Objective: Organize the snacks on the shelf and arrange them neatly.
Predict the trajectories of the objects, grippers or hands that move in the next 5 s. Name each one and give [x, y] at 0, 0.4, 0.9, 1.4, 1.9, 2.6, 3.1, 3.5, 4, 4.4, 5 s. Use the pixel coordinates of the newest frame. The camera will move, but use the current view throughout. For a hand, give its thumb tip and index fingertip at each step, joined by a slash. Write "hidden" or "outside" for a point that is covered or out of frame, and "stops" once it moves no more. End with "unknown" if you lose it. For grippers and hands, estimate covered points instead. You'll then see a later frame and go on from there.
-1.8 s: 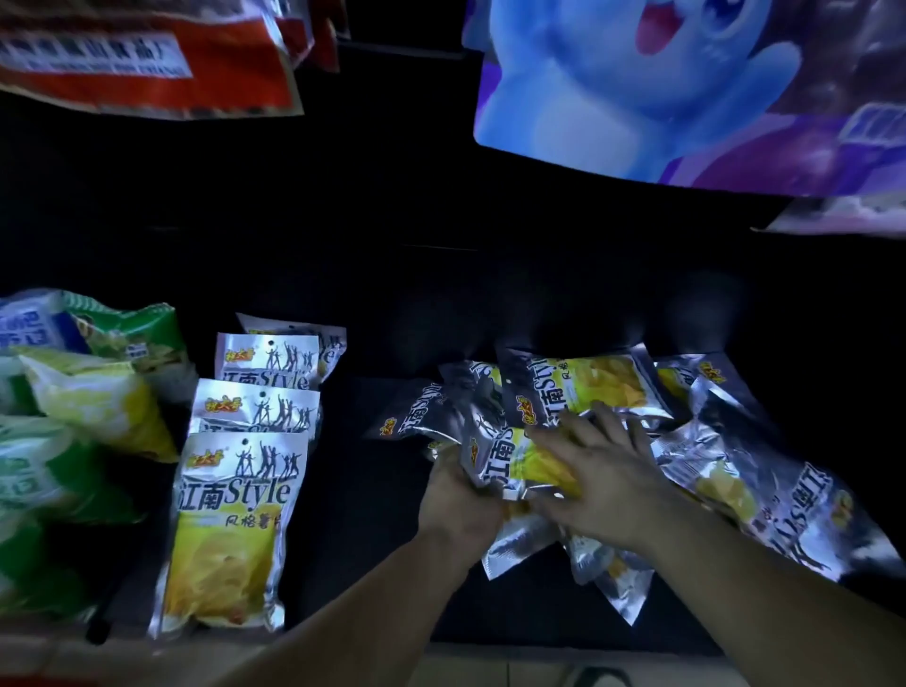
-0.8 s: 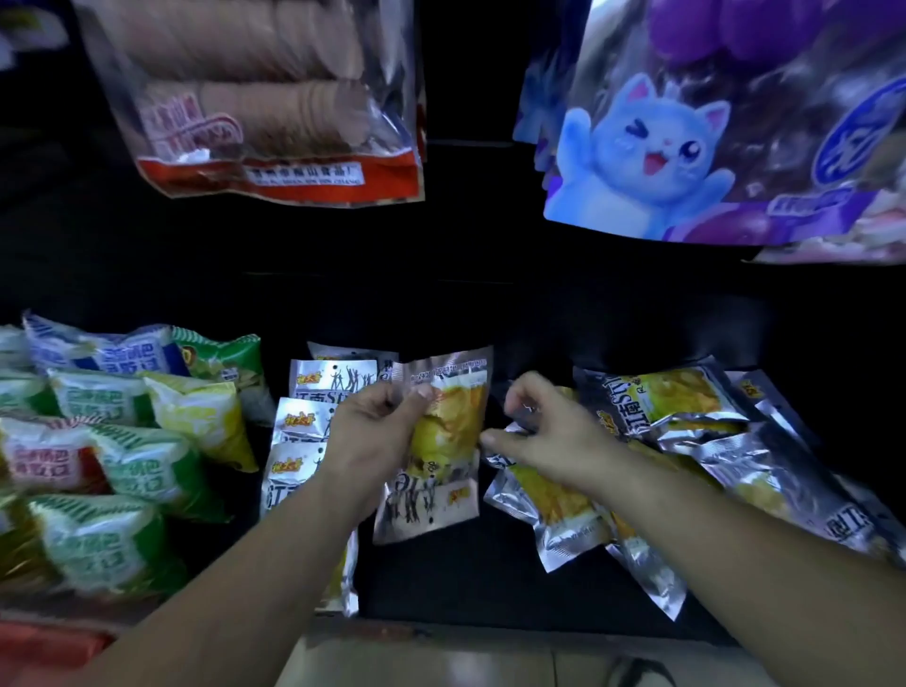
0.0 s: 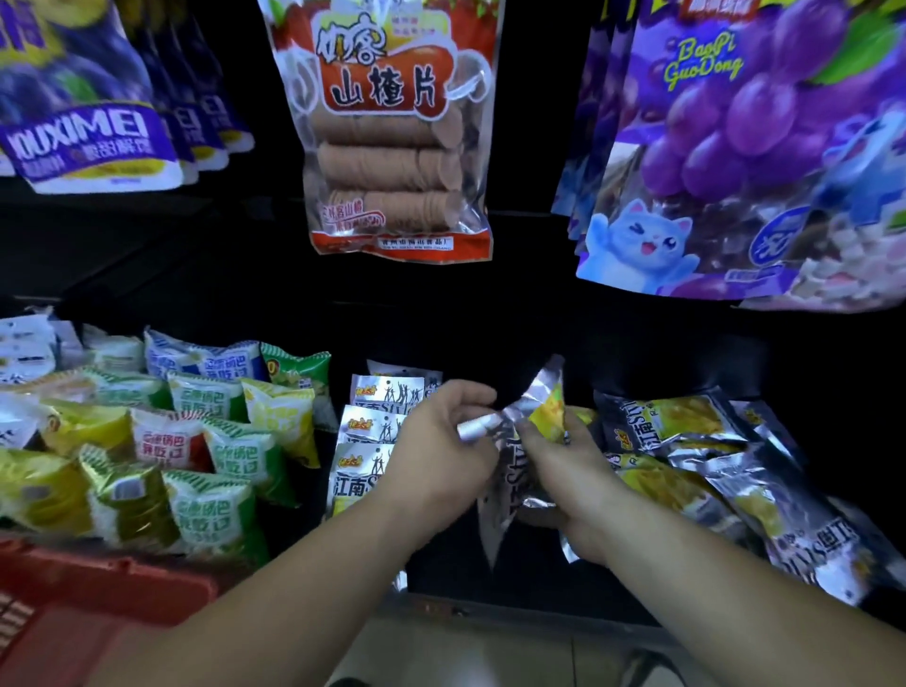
silver and yellow chip packet: [521, 446] [497, 498] [508, 469] [519, 460] [510, 457] [495, 400] [479, 416] [474, 418] [479, 427] [483, 426] [477, 369]
left hand: [495, 441]/[496, 398] [469, 424]/[497, 375] [457, 376]/[438, 358] [488, 437]/[486, 405] [492, 448]/[473, 393] [441, 464]/[433, 421] [478, 467]/[474, 425] [484, 470]/[483, 427] [504, 474]/[491, 433] [506, 469]/[493, 432] [511, 453]/[507, 442]
right hand: [518, 409]/[544, 390] [501, 471]/[489, 440] [520, 445]/[520, 417] [545, 435]/[550, 412] [518, 452]/[535, 389] [496, 418]/[507, 366] [481, 426]/[490, 386] [504, 443]/[495, 428] [515, 439]/[516, 422] [510, 446]/[512, 442] [527, 449]/[520, 443]

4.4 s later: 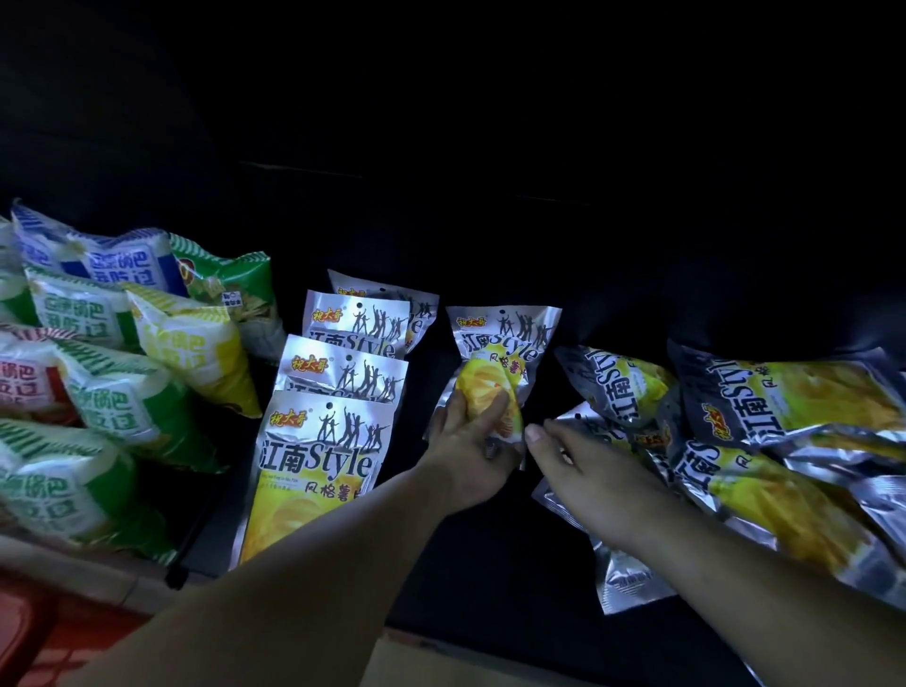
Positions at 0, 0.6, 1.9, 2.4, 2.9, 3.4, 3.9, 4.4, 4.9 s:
silver and yellow chip packet: [493, 380] [490, 297] stops
silver and yellow chip packet: [612, 531] [625, 529] [566, 488] [485, 426] [471, 420] [473, 390] [477, 388] [480, 383] [471, 396]
left hand: [521, 447]/[507, 389] [531, 431]/[526, 410] [490, 422]/[503, 447] [457, 439]/[450, 402] [497, 462]/[482, 409] [492, 464]/[487, 383] [477, 435]/[467, 385] [481, 439]/[459, 382] [495, 474]/[485, 412]
right hand: [530, 424]/[534, 412] [561, 437]/[549, 423] [569, 488]/[577, 391] [496, 432]/[512, 363] [491, 369]/[500, 339] [497, 370]/[498, 306] [496, 390]/[510, 322] [503, 392]/[509, 333] [579, 433]/[580, 413]

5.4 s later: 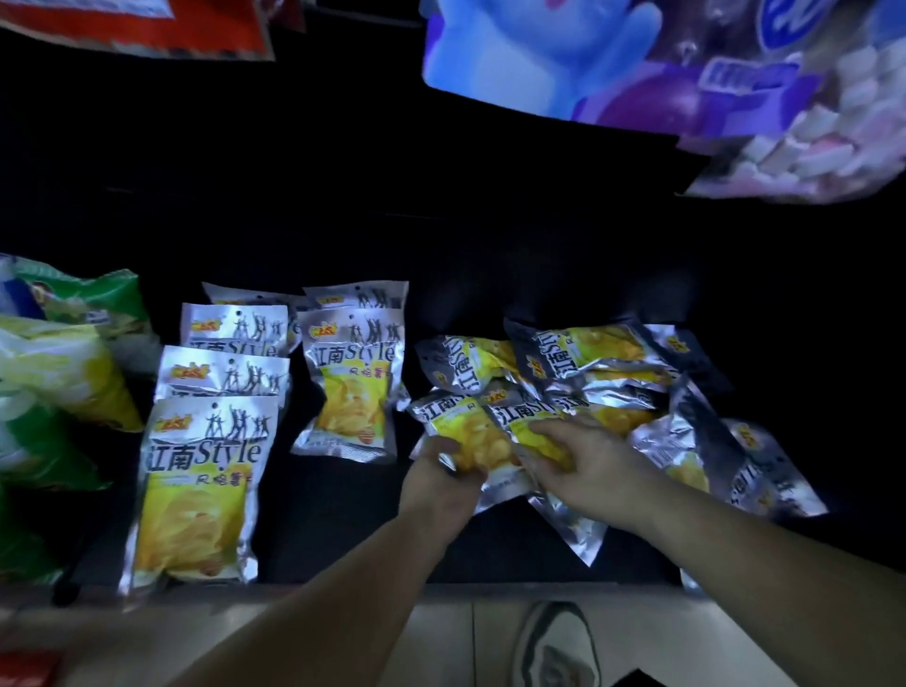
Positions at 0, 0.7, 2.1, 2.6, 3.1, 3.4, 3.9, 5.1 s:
silver and yellow chip packet: [474, 446] [442, 461] [350, 437] [354, 376] stops
silver and yellow chip packet: [545, 429] hidden hidden [526, 424] [562, 452] [552, 469] [459, 485] [348, 482]
left hand: [486, 466]/[468, 450] [416, 479]/[415, 436] [354, 499]/[332, 439] [457, 485]/[452, 459] [544, 456]/[532, 435] [547, 436]/[531, 427] [395, 497]/[426, 447] [328, 528]/[331, 473]
right hand: [521, 451]/[525, 422] [465, 408]/[472, 373] [378, 426]/[379, 397] [486, 430]/[482, 406] [585, 451]/[577, 428] [581, 434]/[579, 412] [469, 482]/[494, 406] [368, 476]/[385, 425]

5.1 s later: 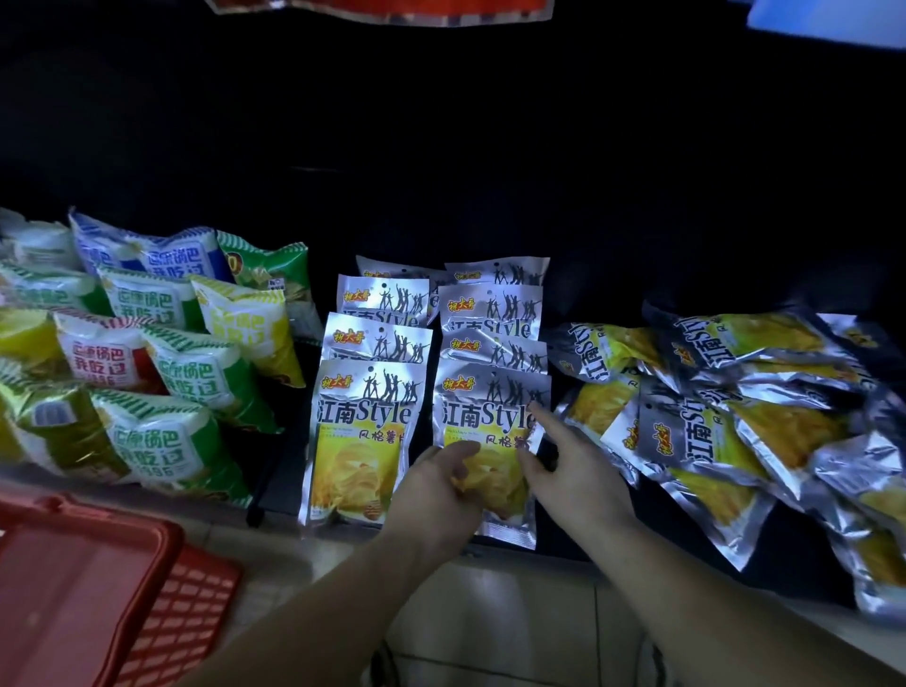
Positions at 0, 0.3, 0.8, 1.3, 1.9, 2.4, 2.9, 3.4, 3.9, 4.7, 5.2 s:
silver and yellow chip packet: [609, 350] [609, 350] [609, 350] [616, 350] [648, 378] [673, 384] [689, 384] [669, 386] [656, 383] [661, 342] [678, 341]
silver and yellow chip packet: [602, 414] [602, 414] [625, 419] [621, 449] hidden hidden [699, 458] stops
silver and yellow chip packet: [701, 439] [701, 439] [739, 437] [739, 429] [791, 435] [880, 434] [827, 433] [842, 431] [849, 438] stops
silver and yellow chip packet: [719, 507] [719, 507] [719, 507] [719, 507] [719, 507] [762, 503] [753, 527] stops
silver and yellow chip packet: [871, 489] [871, 489] [871, 489] [871, 489] outside outside outside outside outside hidden hidden
left hand: [477, 490]/[477, 440] [504, 475]/[505, 424] [629, 464]/[630, 418] [701, 419]/[629, 343] [725, 436]/[705, 368] [777, 423]/[735, 365] [730, 426]/[701, 386] [712, 435]/[670, 399] [677, 428]/[660, 407] [601, 312]/[612, 293] [625, 363]/[632, 355]
right hand: [518, 446]/[532, 399] [554, 459]/[557, 442] [707, 458]/[697, 435] [750, 432]/[773, 386] [809, 444]/[823, 405] [858, 504]/[884, 454] [787, 442]/[770, 430] [818, 438]/[783, 416] [706, 393]/[692, 356] [659, 377]/[687, 318] [686, 363]/[699, 318]

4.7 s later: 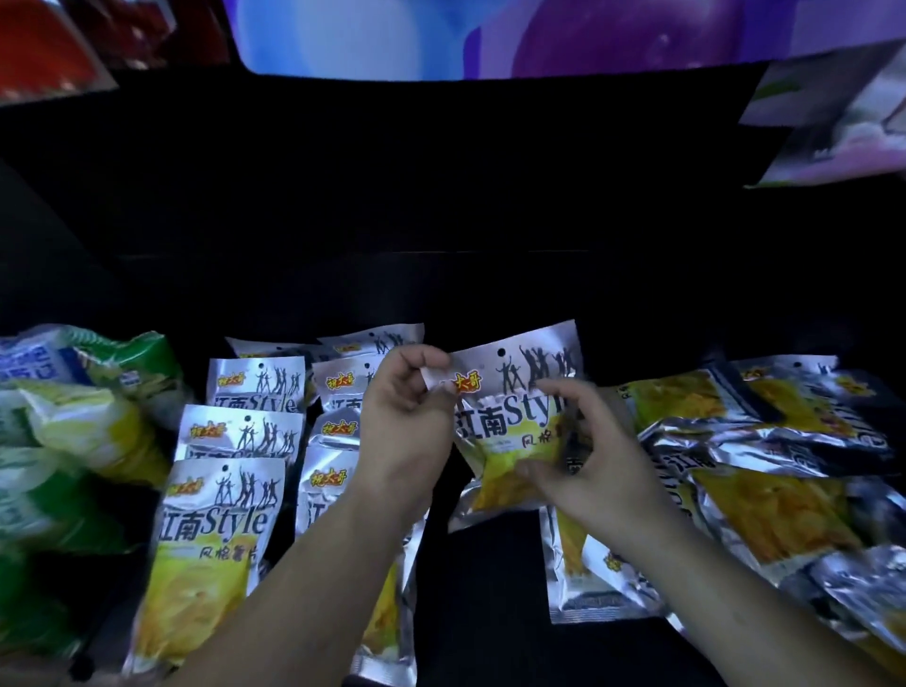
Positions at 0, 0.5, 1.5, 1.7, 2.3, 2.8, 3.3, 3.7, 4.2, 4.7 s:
silver and yellow chip packet: [510, 422] [534, 418] [507, 376] [507, 383] [505, 380] [511, 330] stops
silver and yellow chip packet: [672, 399] [672, 399] [672, 399] [672, 399] [672, 399] [635, 416] [683, 439] [647, 466] [523, 434] [539, 450]
left hand: [448, 389]/[450, 368] [490, 444]/[493, 435] [491, 468]/[505, 429] [506, 476]/[499, 418] [520, 472]/[513, 406] [603, 477]/[599, 445] [705, 451]/[687, 437] [625, 499]/[627, 480] [468, 433]/[485, 420] [493, 450]/[493, 435]
right hand: [517, 464]/[533, 391] [556, 440]/[552, 389] [529, 415]/[508, 351] [538, 433]/[514, 371] [588, 451]/[586, 409] [668, 457]/[670, 407] [757, 504]/[751, 457] [701, 477]/[729, 477] [533, 454]/[561, 420] [558, 459]/[576, 436]

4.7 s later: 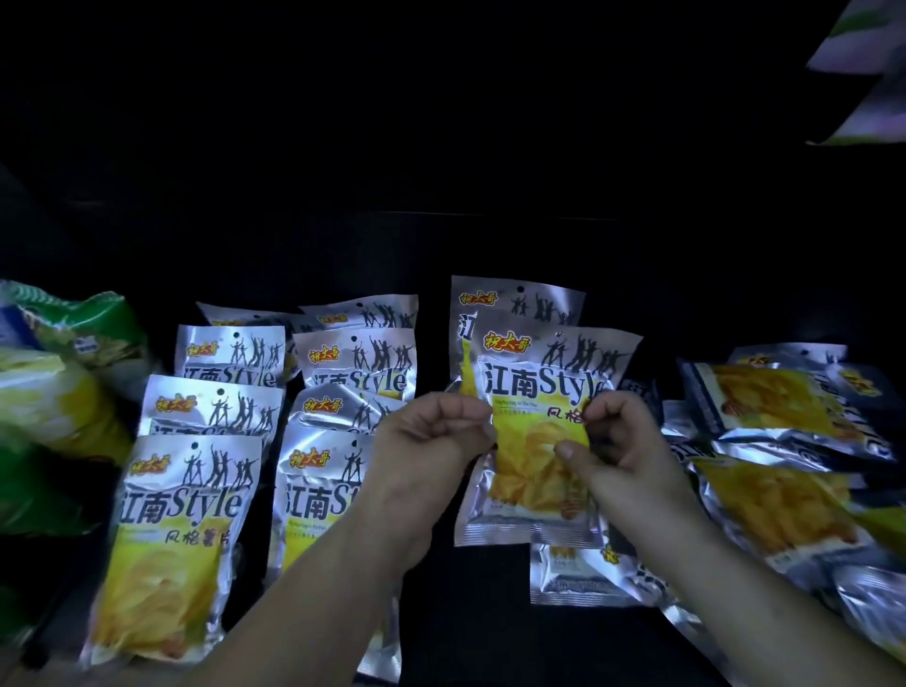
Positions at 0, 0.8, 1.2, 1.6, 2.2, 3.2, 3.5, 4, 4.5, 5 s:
silver and yellow chip packet: [541, 436] [527, 416] [535, 423] [515, 427] [520, 431] [551, 471] stops
silver and yellow chip packet: [573, 567] [573, 567] [573, 567] [573, 567] [573, 567] [573, 567] [573, 567] [644, 491] [562, 494] [553, 476]
silver and yellow chip packet: hidden hidden [630, 545] [647, 552] [645, 555] [701, 592] [686, 583] [721, 632] [668, 632] [668, 632]
left hand: [491, 434]/[493, 419] [525, 512]/[525, 427] [548, 525]/[567, 446] [516, 518]/[534, 448] [506, 520]/[523, 451] [648, 594]/[674, 550] [613, 569]/[610, 522] [651, 537]/[659, 478] [502, 453]/[516, 439] [476, 481]/[499, 447]
right hand: [559, 445]/[581, 422] [569, 475]/[552, 434] [576, 551]/[578, 466] [615, 568]/[593, 488] [568, 569]/[572, 469] [680, 543]/[635, 497] [685, 545]/[638, 512] [708, 520]/[672, 512] [582, 491]/[602, 466] [547, 470]/[560, 442]

